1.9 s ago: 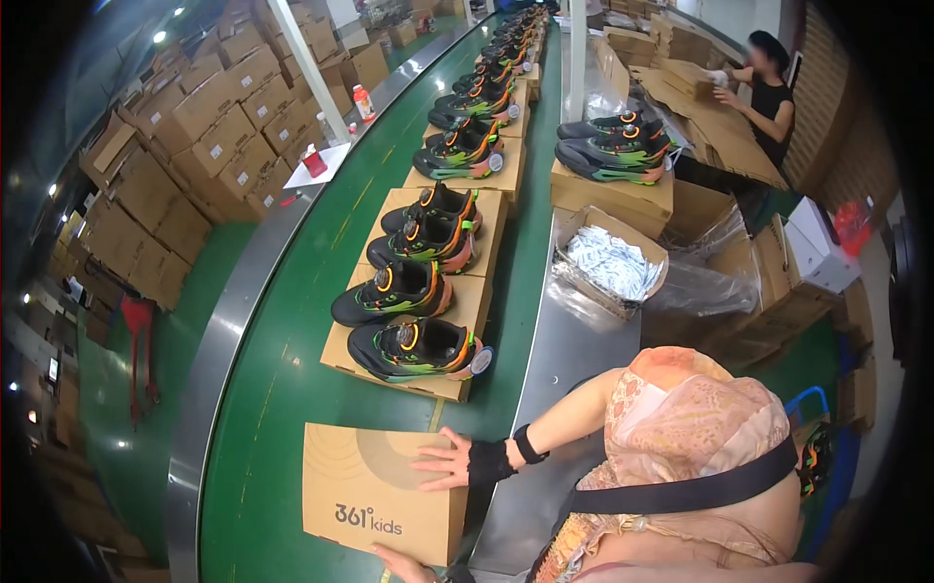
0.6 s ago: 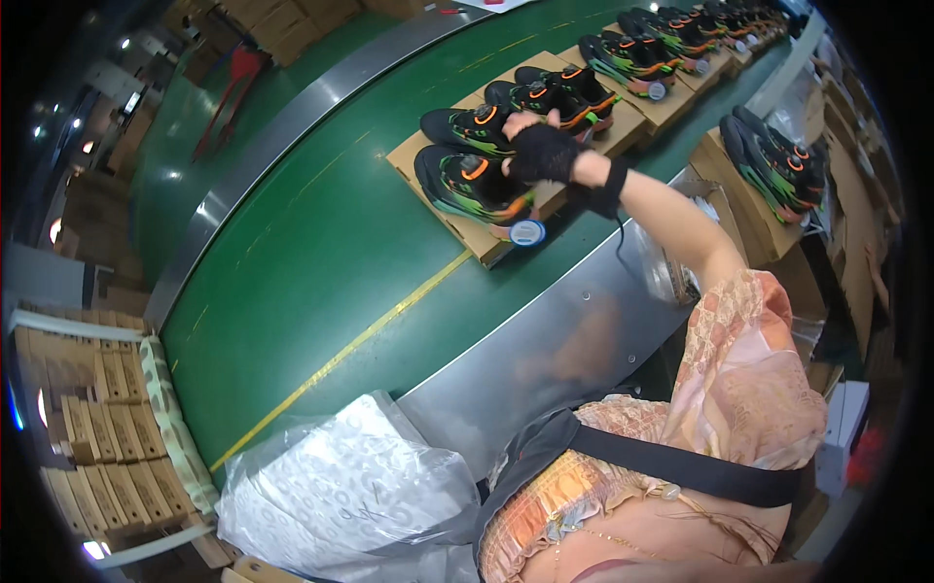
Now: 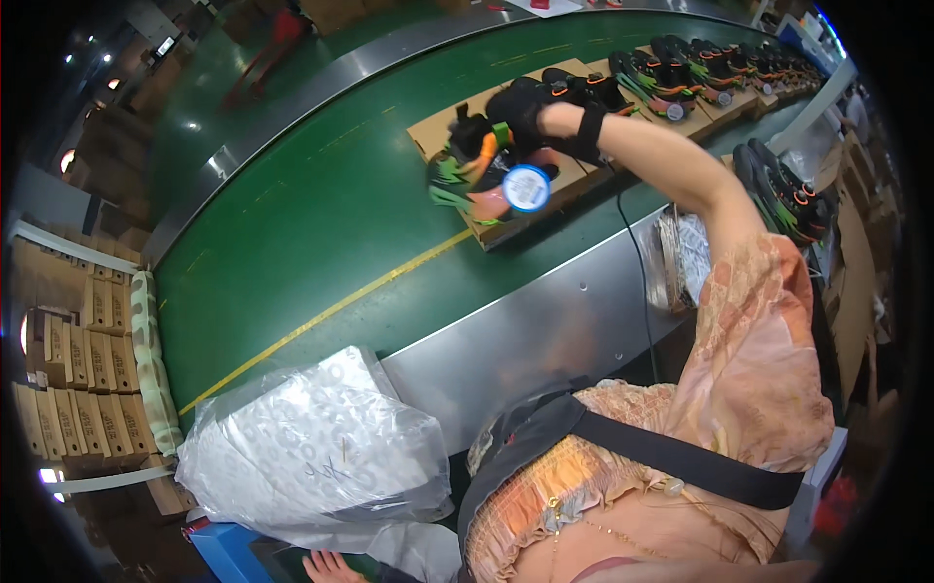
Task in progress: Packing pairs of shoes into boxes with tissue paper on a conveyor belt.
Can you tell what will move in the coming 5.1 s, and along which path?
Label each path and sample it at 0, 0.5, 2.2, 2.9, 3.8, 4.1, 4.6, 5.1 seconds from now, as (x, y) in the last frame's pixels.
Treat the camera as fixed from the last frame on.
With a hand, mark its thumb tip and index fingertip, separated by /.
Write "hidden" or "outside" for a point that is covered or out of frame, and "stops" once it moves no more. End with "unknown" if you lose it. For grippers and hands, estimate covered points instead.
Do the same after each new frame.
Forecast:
black and green sneaker: (474, 172) (502, 354) (523, 370) (523, 370) (523, 370) (523, 370) (523, 370) (367, 288)
black and green sneaker: (489, 128) (465, 299) (495, 331) stops
white patterned tissue sheet: (306, 445) (306, 445) (323, 445) (325, 446) (294, 292) (413, 237) (466, 259) (420, 211)
left hand: (313, 552)/(316, 543) (426, 350)/(409, 327) (308, 483)/(288, 493) (297, 486)/(299, 496) (346, 352)/(305, 311) (359, 306)/(316, 266) (305, 347)/(306, 351) (253, 317)/(250, 314)
right hand: (518, 154)/(507, 132) (518, 317)/(523, 302) (718, 226)/(722, 221) (721, 187)/(723, 182) (378, 121)/(373, 111) (599, 61)/(602, 50) (599, 347)/(603, 328) (417, 291)/(442, 293)

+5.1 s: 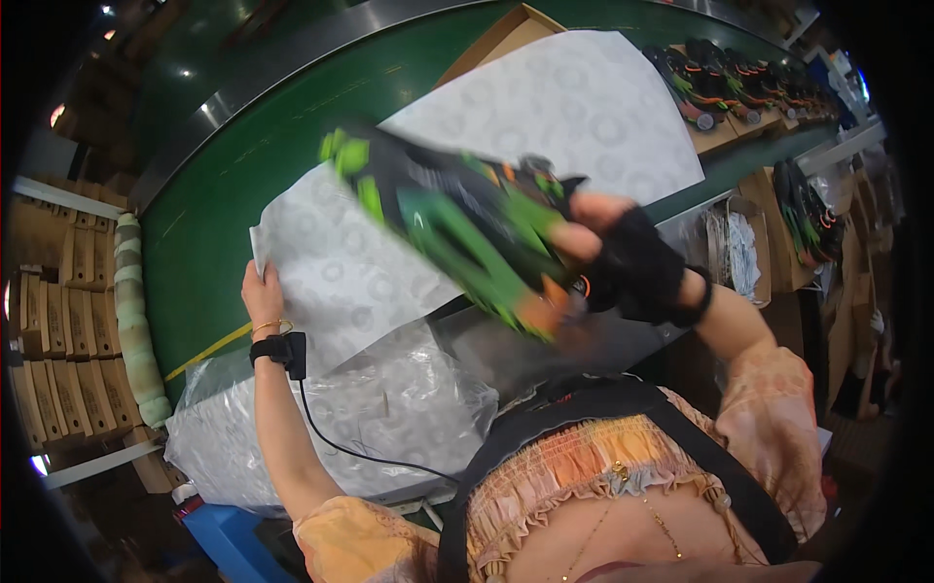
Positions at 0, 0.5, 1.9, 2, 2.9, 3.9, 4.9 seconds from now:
brown 361° kids shoebox: (496, 44) (496, 44) (420, 172) (433, 184) (509, 381) outside outside
black and green sneaker: (460, 233) (444, 246) hidden hidden hidden hidden hidden
white patterned tissue sheet: (482, 160) (456, 128) hidden hidden hidden hidden hidden
clear plastic bag: (343, 420) (343, 420) (343, 420) (343, 420) (343, 420) (343, 489) (755, 382)
left hand: (269, 263)/(264, 260) (405, 175)/(405, 168) (378, 212)/(400, 215) (350, 240)/(373, 243) (583, 334)/(509, 256) (345, 567)/(343, 552) (727, 212)/(726, 205)
right hand: (552, 243)/(566, 249) (446, 237)/(446, 203) (546, 202)/(532, 177) (544, 216)/(517, 203) (595, 186)/(542, 116) (438, 415)/(430, 400) (722, 508)/(728, 502)

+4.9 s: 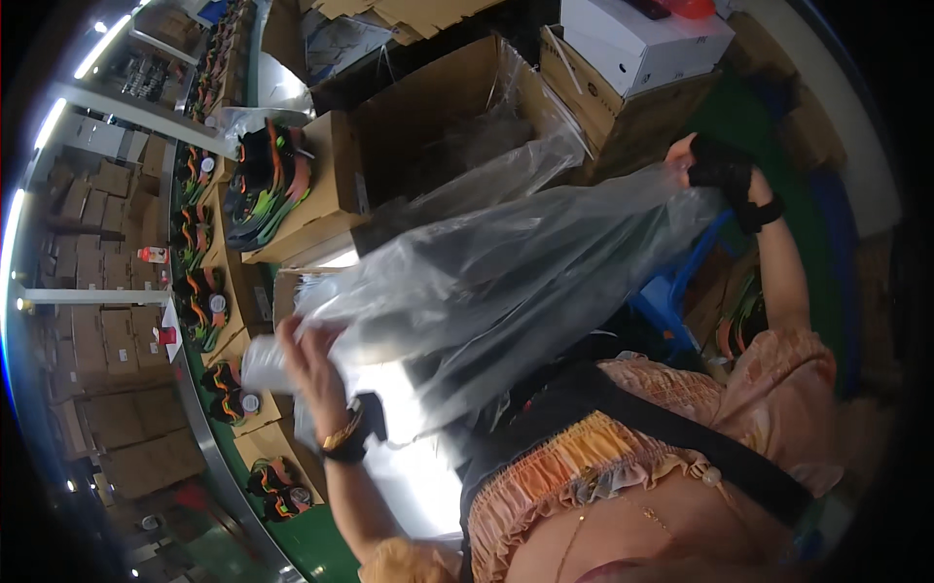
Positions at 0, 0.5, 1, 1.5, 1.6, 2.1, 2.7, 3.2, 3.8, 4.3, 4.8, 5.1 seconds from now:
clear plastic bag: (496, 291) (479, 222) (471, 212) (470, 210) (466, 207) (446, 203) (441, 193) stops
brown 361° kids shoebox: (292, 404) (292, 404) (292, 404) (292, 404) (292, 404) (292, 404) (292, 404) (292, 404) (292, 404) (271, 470) (269, 532) (256, 546)
pair of black and green sneakers: (281, 492) (281, 492) (281, 492) (281, 492) (281, 492) (281, 492) (281, 492) (281, 492) (281, 492) (255, 509) (255, 573) (234, 576)
brown 361° kids shoebox: (235, 398) (235, 398) (235, 398) (235, 398) (235, 398) (235, 398) (235, 398) (235, 398) (235, 398) (246, 375) (249, 431) (250, 455)
pair of black and green sneakers: (202, 459) (202, 459) (202, 459) (202, 459) (202, 459) (202, 459) (202, 459) (202, 459) (202, 459) (208, 434) (208, 482) (205, 479)
brown 361° kids shoebox: hidden hidden hidden hidden hidden hidden (212, 316) (212, 316) (212, 316) (222, 293) (215, 345) (220, 370)
black and green sneaker: hidden hidden hidden hidden hidden hidden (189, 342) (189, 342) (189, 342) (199, 310) (195, 350) (204, 376)
black and green sneaker: hidden hidden hidden hidden hidden hidden (183, 306) (183, 306) (183, 306) (187, 275) (178, 324) (183, 366)
left hand: (311, 329)/(306, 316) (398, 176)/(392, 178) (395, 177)/(384, 177) (423, 173)/(417, 168) (410, 218)/(399, 211) (361, 232)/(352, 237) (392, 375)/(386, 372) (375, 525)/(373, 520) (330, 537)/(330, 534) (315, 512)/(319, 513) (311, 514)/(310, 513) (465, 479)/(473, 450)
right hand: (685, 182)/(675, 163) (564, 107)/(566, 106) (501, 105)/(492, 93) (548, 200)/(527, 174) (553, 189)/(532, 171) (552, 175)/(532, 162) (475, 254)/(451, 240) (325, 441)/(311, 440) (228, 256)/(230, 255) (231, 240)/(232, 238) (236, 293)/(230, 288) (224, 321)/(233, 325)

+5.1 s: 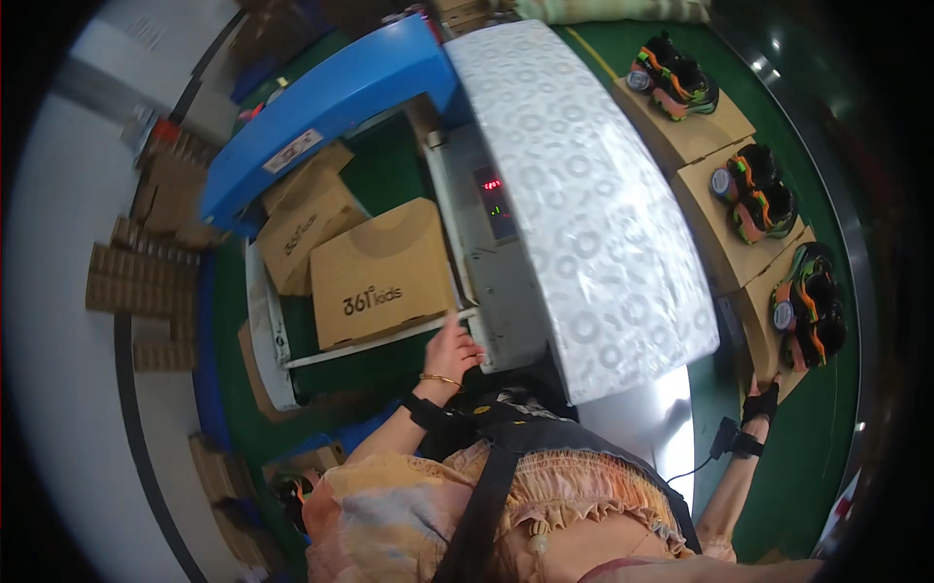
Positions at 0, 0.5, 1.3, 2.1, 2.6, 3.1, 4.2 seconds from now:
brown 361° kids shoebox: (379, 277) (422, 327) (483, 392) (483, 392) (483, 392) hidden hidden
brown 361° kids shoebox: (683, 117) (674, 78) hidden hidden hidden hidden hidden
pair of black and green sneakers: (671, 76) (731, 92) (788, 150) hidden hidden hidden hidden
brown 361° kids shoebox: (737, 219) (742, 184) (769, 206) stops
pair of black and green sneakers: (756, 192) (773, 172) (789, 182) stops
brown 361° kids shoebox: (781, 321) (791, 305) (792, 473) hidden hidden outside outside
black and green sneaker: (800, 303) (800, 252) (813, 427) outside (658, 567) (629, 561) (629, 561)
black and green sneaker: (826, 303) (811, 295) (818, 460) outside (698, 571) (678, 581) outside
left hand: (461, 324)/(474, 337) (442, 339)/(454, 333) (571, 350)/(578, 346) (665, 547)/(671, 532) (772, 580)/(775, 564) outside/(746, 570) outside
right hand: (781, 378)/(775, 372) (766, 347)/(756, 344) (771, 519)/(763, 519) outside outside outside outside

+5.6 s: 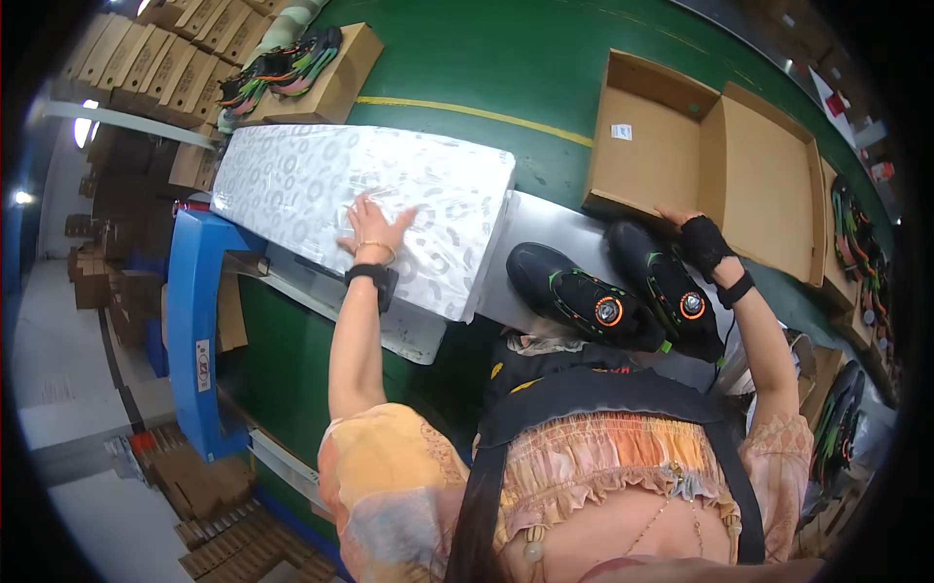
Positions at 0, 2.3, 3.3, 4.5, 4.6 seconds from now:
brown 361° kids shoebox: (671, 153) (618, 179) stops
black and green sneaker: (584, 299) (574, 298) (611, 177) hidden hidden
black and green sneaker: (664, 289) (664, 289) (664, 289) (594, 106) (598, 105)
white patterned tissue sheet: (372, 204) (734, 153) (719, 132) (734, 145) (734, 145)
left hand: (414, 215)/(372, 199) (595, 83)/(585, 78) (635, 170)/(633, 146) (601, 105)/(602, 109) (602, 94)/(607, 104)
right hand: (682, 229)/(662, 210) (611, 343)/(621, 338) (602, 181)/(607, 178) (701, 263)/(706, 246) (691, 271)/(694, 253)

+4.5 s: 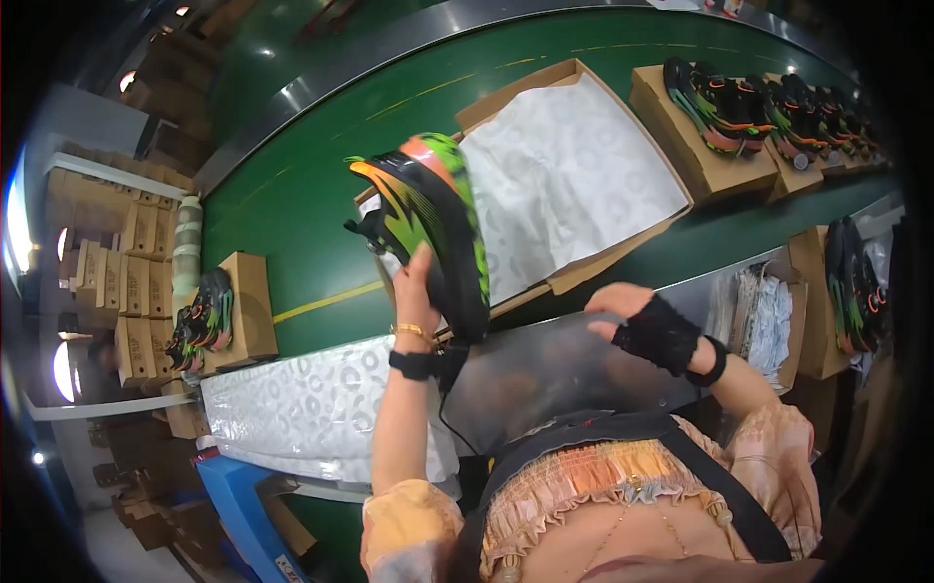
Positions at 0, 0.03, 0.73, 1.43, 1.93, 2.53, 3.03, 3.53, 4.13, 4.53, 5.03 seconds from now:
brown 361° kids shoebox: (496, 270) (496, 270) (499, 222) (510, 228) (515, 220) (497, 211) (270, 446) hidden hidden hidden hidden
brown 361° kids shoebox: (700, 138) (700, 138) (700, 138) (700, 138) (700, 138) (700, 138) (674, 137) (618, 203) (618, 203) (616, 207) (598, 213)
pair of black and green sneakers: (717, 106) (717, 106) (717, 106) (717, 106) (717, 106) (717, 106) (690, 101) (617, 163) (522, 350) (538, 380) (538, 380)
left hand: (425, 247)/(434, 239) (421, 232)/(437, 227) (419, 282)/(438, 285) (486, 304)/(475, 299) (487, 312)/(487, 317) (417, 260)/(445, 247) (304, 504)/(306, 483) (304, 478)/(308, 462) (380, 309)/(378, 277) (554, 234)/(547, 238) (484, 259)/(468, 252)
right hand: (598, 327)/(594, 307) (597, 333)/(593, 311) (589, 276)/(558, 261) (607, 296)/(579, 278) (530, 322)/(509, 303) (592, 199)/(593, 172) (678, 171)/(680, 184) (629, 280)/(632, 248) (594, 380)/(604, 372) (576, 325)/(565, 301) (721, 208)/(724, 191)

